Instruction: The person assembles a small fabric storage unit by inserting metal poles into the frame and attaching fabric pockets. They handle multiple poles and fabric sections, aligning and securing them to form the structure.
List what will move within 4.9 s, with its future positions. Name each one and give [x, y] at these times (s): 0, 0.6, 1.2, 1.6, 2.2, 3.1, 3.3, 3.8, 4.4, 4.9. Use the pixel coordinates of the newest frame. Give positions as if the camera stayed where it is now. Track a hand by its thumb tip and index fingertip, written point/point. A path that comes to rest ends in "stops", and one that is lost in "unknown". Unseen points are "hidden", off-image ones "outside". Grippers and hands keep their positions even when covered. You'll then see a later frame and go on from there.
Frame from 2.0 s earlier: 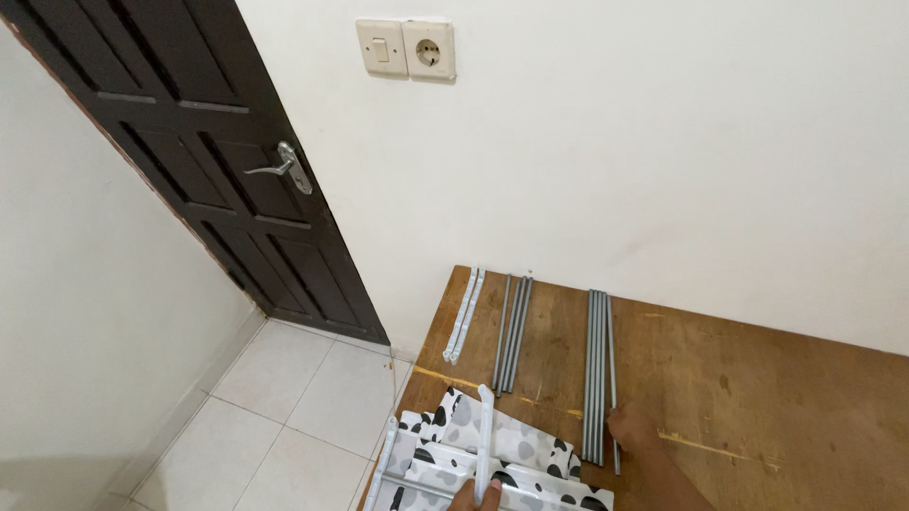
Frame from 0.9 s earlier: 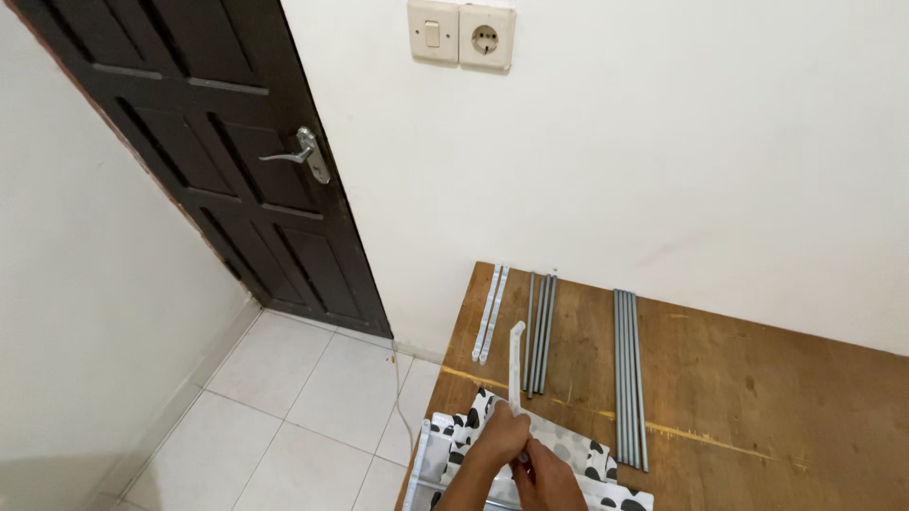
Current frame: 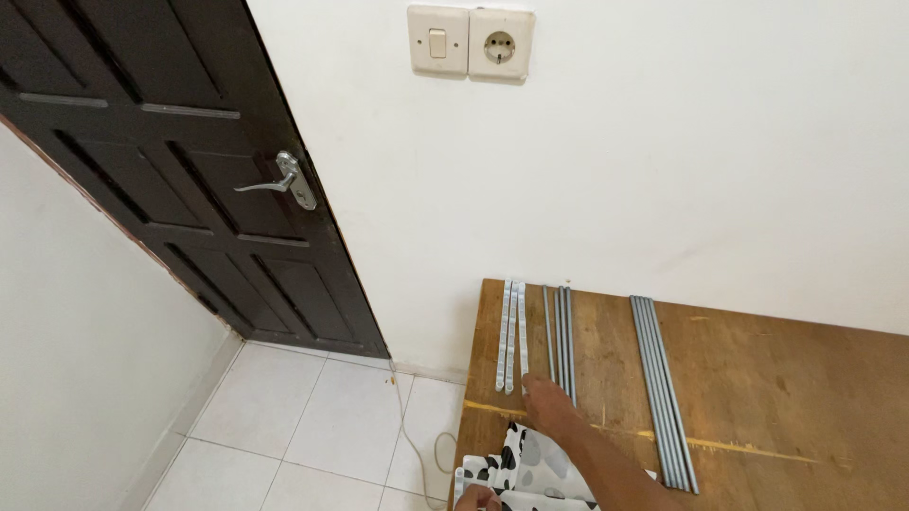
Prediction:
white plastic connector bar: [523, 336] [538, 332] [510, 305] stops
white plastic connector bar: [459, 490] [459, 490] [447, 493] outside [465, 470] [457, 480] [462, 488] [476, 453] stops
cow-print fabric shelf sheet: [547, 504] [547, 504] [547, 504] [547, 504] [547, 504] [547, 504] [547, 504] outside stops
left hand: [501, 481]/[495, 479] [523, 500]/[519, 500] [461, 504]/[439, 491] [447, 474]/[446, 486] [467, 426]/[475, 453] [463, 426]/[470, 456] [468, 426]/[476, 458] [478, 439]/[484, 469] [475, 456]/[479, 478] [474, 447]/[477, 479]
right hand: [526, 394]/[527, 387] [548, 394]/[547, 370] outside outside/[553, 504] [560, 489]/[565, 476] [573, 494]/[589, 488] outside [556, 506]/outside outside outside

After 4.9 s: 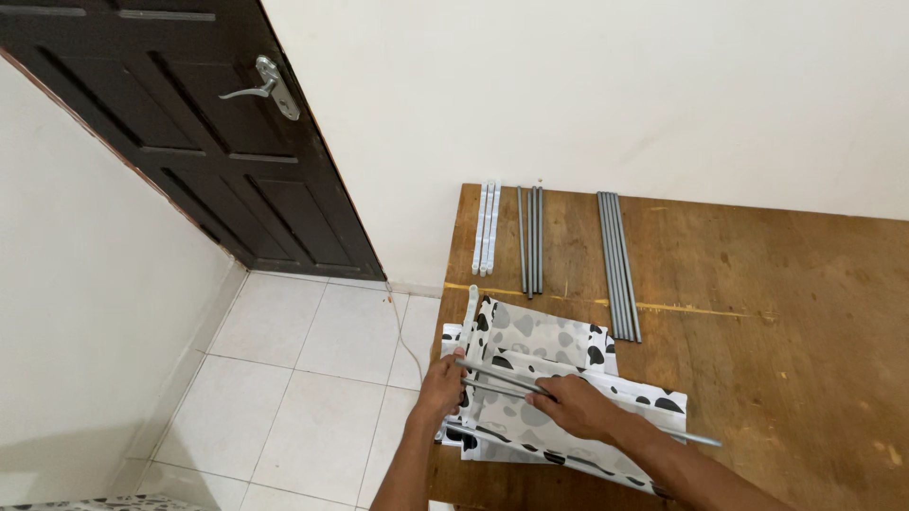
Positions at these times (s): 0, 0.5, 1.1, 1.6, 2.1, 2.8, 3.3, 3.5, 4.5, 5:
white plastic connector bar: [460, 358] [440, 357] [456, 365] [456, 365] [456, 365] [456, 365] [465, 374] [465, 370] [508, 357] [471, 347]
gray metal pole: [585, 402] [583, 381] [584, 346] [591, 293] [640, 275] [643, 261] [648, 259] [643, 252] [657, 254] [657, 254]
gray metal pole: [575, 409] [579, 387] [576, 347] [578, 290] [628, 273] [639, 261] [638, 260] [635, 253] [650, 255] [650, 255]
gray metal pole: hidden hidden hidden hidden hidden hidden hidden hidden [530, 420] [600, 425]
cow-print fabric shelf sheet: [579, 420] [564, 412] [551, 389] [551, 389] [551, 389] [551, 389] [551, 389] [551, 389] [644, 407] [616, 402]
left hand: [461, 349]/[465, 376] [442, 348]/[447, 376] [509, 384]/[483, 373] [595, 323]/[604, 337] [646, 306]/[647, 326] [522, 365]/[514, 364] [473, 396]/[448, 383] [473, 398]/[446, 385] [512, 366]/[507, 376] [477, 350]/[480, 359]
right hand: [529, 398]/[547, 405] [556, 378]/[573, 392] [577, 322]/[569, 329] [610, 329]/[588, 339] [643, 340]/[628, 348] [656, 314]/[651, 323] [653, 318]/[655, 322] [653, 314]/[657, 316] [543, 437]/[531, 410] [593, 429]/[589, 419]

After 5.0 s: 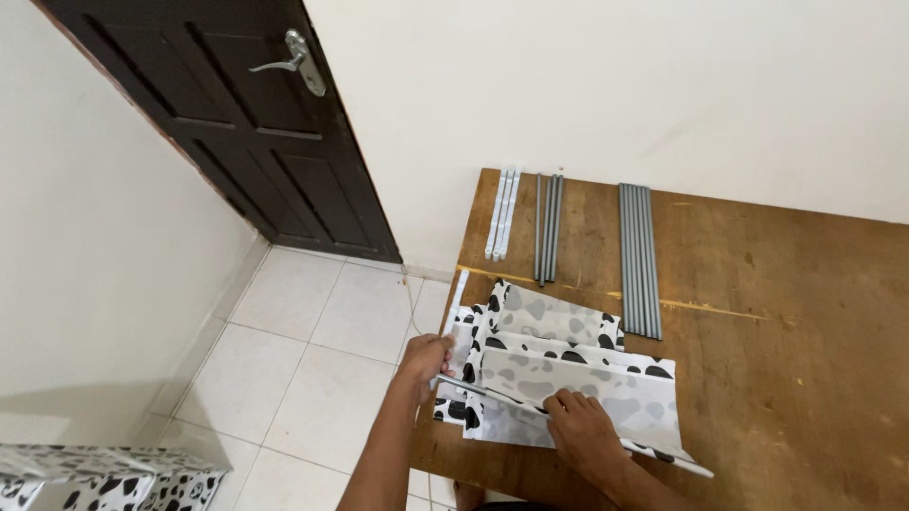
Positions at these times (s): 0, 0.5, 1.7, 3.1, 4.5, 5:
white plastic connector bar: [446, 334] [333, 279] [314, 224] [415, 181] [399, 253] [474, 370]
gray metal pole: [561, 417] [437, 367] [419, 288] [426, 317] [524, 346] [512, 332]
cow-print fabric shelf sheet: [578, 397] [575, 375] [553, 391] [519, 381] [505, 388] [505, 388]
left hand: [452, 337]/[454, 346] [336, 293]/[340, 299] [403, 256]/[421, 270] [421, 257]/[445, 264] [408, 233]/[411, 261] [499, 278]/[495, 299]
right hand: [554, 421]/[551, 410] [550, 406]/[552, 397] [491, 371]/[499, 374] [496, 409]/[501, 390] [544, 362]/[556, 375] [527, 350]/[513, 358]

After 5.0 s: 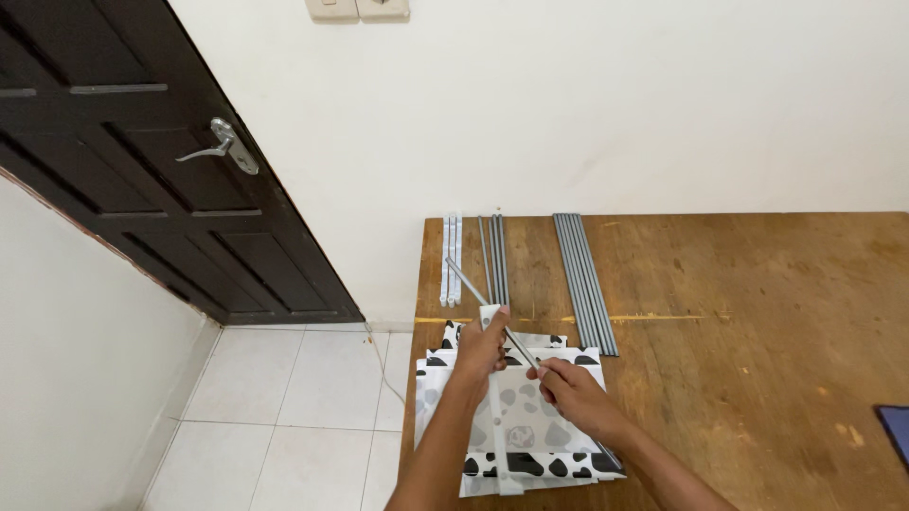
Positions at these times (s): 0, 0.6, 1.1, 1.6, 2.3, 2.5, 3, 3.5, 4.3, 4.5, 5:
white plastic connector bar: [496, 402] [550, 377] [531, 355] [525, 330] [505, 277] [492, 269] [458, 223] [439, 222] [473, 247] stops
gray metal pole: [528, 358] [563, 313] [604, 287] [597, 292] [599, 270] stops
stack of cow-print fabric sheets: [533, 342] [533, 342] [533, 342] [533, 342] [533, 342] [533, 342] [533, 342] [533, 342] [502, 343] [501, 351] [505, 350]
left hand: [505, 310]/[504, 329] [509, 315]/[506, 324] [490, 324]/[490, 332] [492, 325]/[491, 335] [457, 283]/[463, 289] [449, 278]/[458, 288] [439, 378]/[413, 370] [451, 428]/[415, 403] [451, 424]/[426, 407] [455, 433]/[428, 414] [458, 425]/[431, 407]
right hand: [543, 374]/[529, 384] [604, 391]/[591, 401] [631, 354]/[627, 360] [619, 367]/[616, 361] [526, 375]/[519, 387] [534, 371]/[521, 366] [492, 316]/[496, 304] [471, 314]/[478, 300] [606, 428]/[623, 416] [602, 440]/[616, 428] [608, 437]/[613, 435]

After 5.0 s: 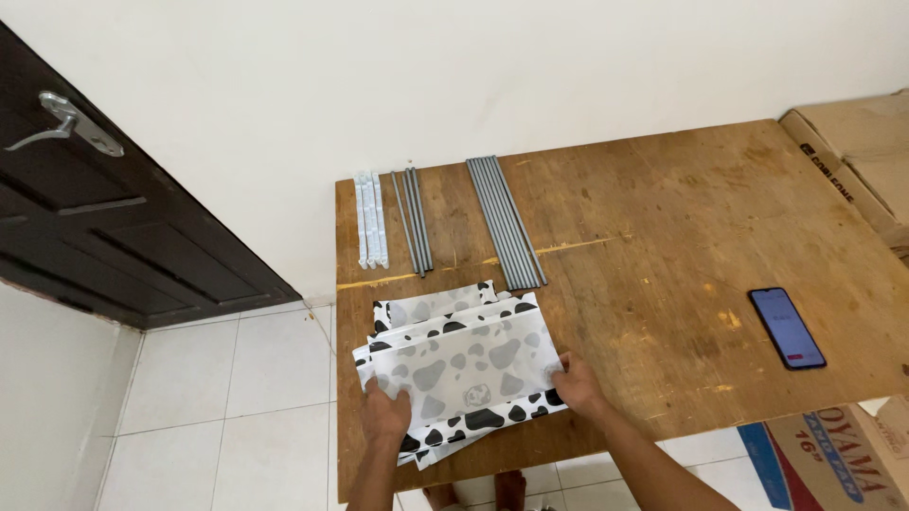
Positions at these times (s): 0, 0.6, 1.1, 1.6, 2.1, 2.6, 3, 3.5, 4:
cow-print fabric shelf sheet: [466, 372] [506, 349] [527, 314] [492, 323] [493, 342] [474, 362] [479, 368] [474, 369] [472, 374]
stack of cow-print fabric sheets: [438, 308] [461, 288] [477, 371] [487, 399] [483, 413] [444, 302] [459, 304] [463, 304] [466, 307]
left hand: [404, 390]/[373, 378] [421, 375]/[413, 374] [417, 378]/[408, 376] [451, 410]/[440, 409] [407, 396]/[394, 392] [411, 401]/[402, 389] [410, 393]/[407, 384] [396, 387]/[372, 373] [395, 399]/[374, 386]
right hand: [551, 368]/[555, 365] [588, 344]/[587, 341] [608, 316]/[602, 315] [570, 323]/[565, 322] [575, 327]/[566, 321] [544, 339]/[544, 328] [551, 363]/[550, 357] [550, 366]/[563, 362] [547, 367]/[563, 362]

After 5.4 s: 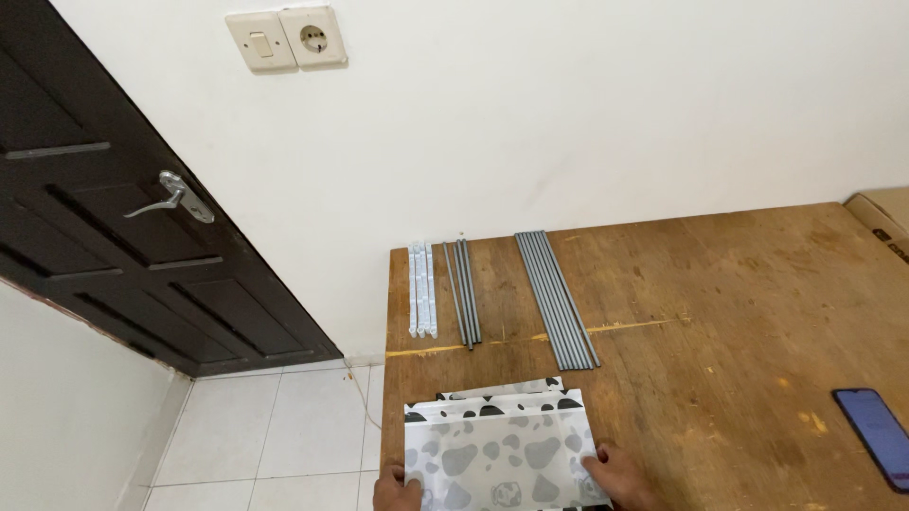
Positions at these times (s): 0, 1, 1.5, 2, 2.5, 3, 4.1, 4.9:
cow-print fabric shelf sheet: [500, 460] [463, 456] hidden hidden hidden hidden hidden hidden
stack of cow-print fabric sheets: [497, 393] [478, 405] hidden hidden hidden hidden hidden hidden
left hand: [416, 475]/[406, 469] outside outside outside outside outside outside outside

